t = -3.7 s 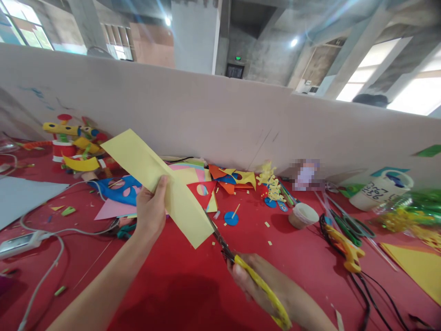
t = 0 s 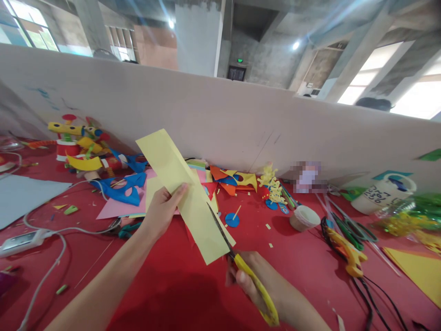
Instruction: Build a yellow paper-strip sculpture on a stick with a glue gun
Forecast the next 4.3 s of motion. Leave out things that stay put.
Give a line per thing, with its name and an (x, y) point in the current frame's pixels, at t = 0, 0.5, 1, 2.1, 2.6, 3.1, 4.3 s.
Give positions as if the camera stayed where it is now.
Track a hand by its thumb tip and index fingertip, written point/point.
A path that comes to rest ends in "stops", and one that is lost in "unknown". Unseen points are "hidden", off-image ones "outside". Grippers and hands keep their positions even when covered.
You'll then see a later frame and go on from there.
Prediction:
pale yellow paper sheet: (183, 188) (182, 189) (183, 189) (189, 193) (191, 192) (197, 198) (199, 205)
left hand: (187, 186)/(191, 183) (189, 187)/(193, 185) (188, 186)/(194, 184) (197, 196)/(201, 198) (196, 194)/(201, 194) (205, 202)/(206, 205) (198, 196)/(200, 192)

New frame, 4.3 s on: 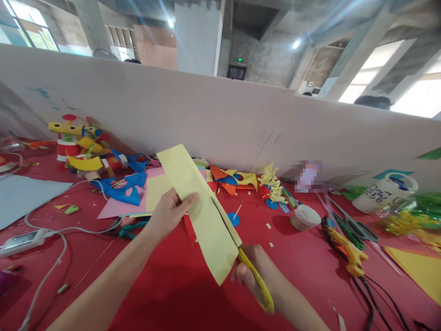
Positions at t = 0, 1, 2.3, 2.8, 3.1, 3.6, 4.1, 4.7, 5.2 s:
pale yellow paper sheet: (200, 204) (202, 208) (205, 220) (206, 226) (207, 229) (209, 231) stops

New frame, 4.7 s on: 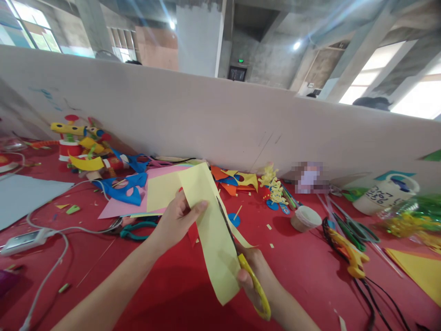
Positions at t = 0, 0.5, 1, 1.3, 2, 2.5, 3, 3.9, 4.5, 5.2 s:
pale yellow paper sheet: (213, 232) (212, 232) (214, 237) (214, 239) (214, 241) (216, 244) (212, 244) (215, 252) (215, 255) (220, 259)
left hand: (206, 202)/(206, 194) (201, 199)/(201, 191) (205, 200)/(204, 195) (206, 200)/(206, 197) (208, 203)/(208, 200) (213, 207)/(213, 203) (203, 199)/(204, 192) (209, 206)/(206, 186) (212, 208)/(208, 187) (215, 211)/(214, 192)
right hand: (242, 274)/(227, 269) (233, 276)/(228, 269) (238, 280)/(224, 270) (238, 279)/(226, 270) (237, 277)/(226, 269) (242, 276)/(227, 271) (236, 277)/(236, 275) (240, 276)/(227, 274) (239, 281)/(224, 269) (242, 277)/(225, 270)

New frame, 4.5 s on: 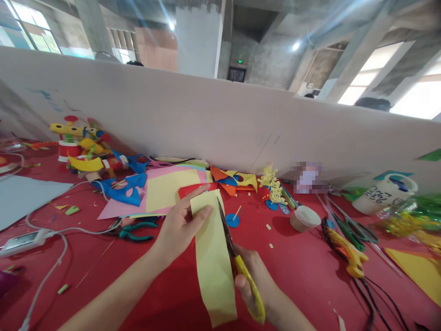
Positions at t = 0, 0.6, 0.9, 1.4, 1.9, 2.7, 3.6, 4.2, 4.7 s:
pale yellow paper sheet: (214, 256) (219, 259) (219, 258) (217, 262) (217, 263) (140, 212) (150, 208) stops
scissors with yellow and red handles: (237, 261) (240, 261) (240, 261) (238, 261) (235, 261) (248, 252) (290, 238) (287, 235) (287, 235)
narrow yellow paper strip: hidden hidden hidden hidden hidden (209, 253) (213, 257) (224, 255) (228, 258)
left hand: (211, 208)/(208, 188) (214, 211)/(213, 193) (212, 209)/(211, 197) (213, 210)/(209, 219) (214, 209)/(210, 219) (170, 194)/(180, 183) (202, 253)/(206, 255) (216, 253)/(218, 257) (214, 255)/(210, 267)

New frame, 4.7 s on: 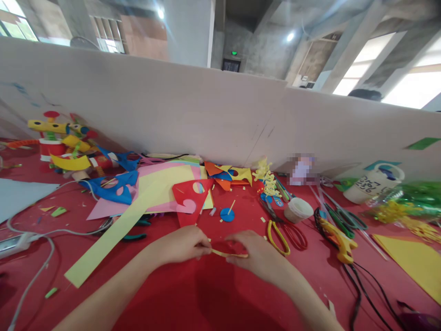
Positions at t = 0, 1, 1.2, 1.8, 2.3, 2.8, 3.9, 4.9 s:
narrow yellow paper strip: (220, 254) (222, 236) (222, 235) (221, 250) (219, 250) (219, 250) (212, 246) (208, 256)
left hand: (208, 251)/(204, 262) (212, 238)/(215, 241) (212, 240)/(217, 239) (221, 234)/(220, 230) (223, 234)/(220, 229) (223, 235)/(220, 229) (223, 231)/(222, 229) (224, 230)/(224, 229)
right hand: (230, 258)/(226, 247) (230, 239)/(226, 246) (230, 240)/(225, 243) (223, 234)/(226, 236) (223, 232)/(227, 237) (222, 232)/(227, 236) (224, 234)/(220, 235) (225, 234)/(223, 234)

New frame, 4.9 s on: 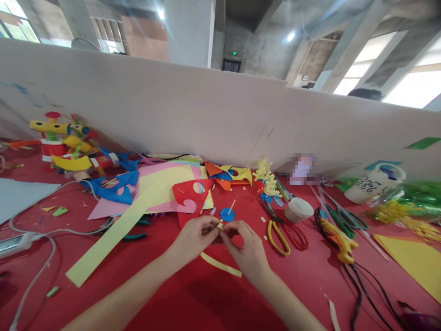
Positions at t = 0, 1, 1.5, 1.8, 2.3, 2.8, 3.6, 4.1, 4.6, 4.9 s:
narrow yellow paper strip: (208, 256) (204, 257) (206, 257) (202, 261) (203, 263) (186, 263) (184, 262) (184, 262) (196, 260) (206, 256)
left hand: (224, 230)/(224, 229) (222, 243)/(221, 238) (222, 246)/(221, 243) (223, 248)/(220, 248) (222, 248)/(220, 248) (221, 246)/(222, 250) (227, 247)/(224, 253) (228, 247)/(225, 255) (227, 246)/(223, 242) (226, 244)/(221, 241)
right hand: (225, 234)/(223, 234) (224, 232)/(224, 237) (223, 240)/(223, 242) (223, 242)/(223, 247) (225, 246)/(225, 248) (225, 244)/(227, 248) (225, 243)/(227, 246) (226, 237)/(229, 243) stops

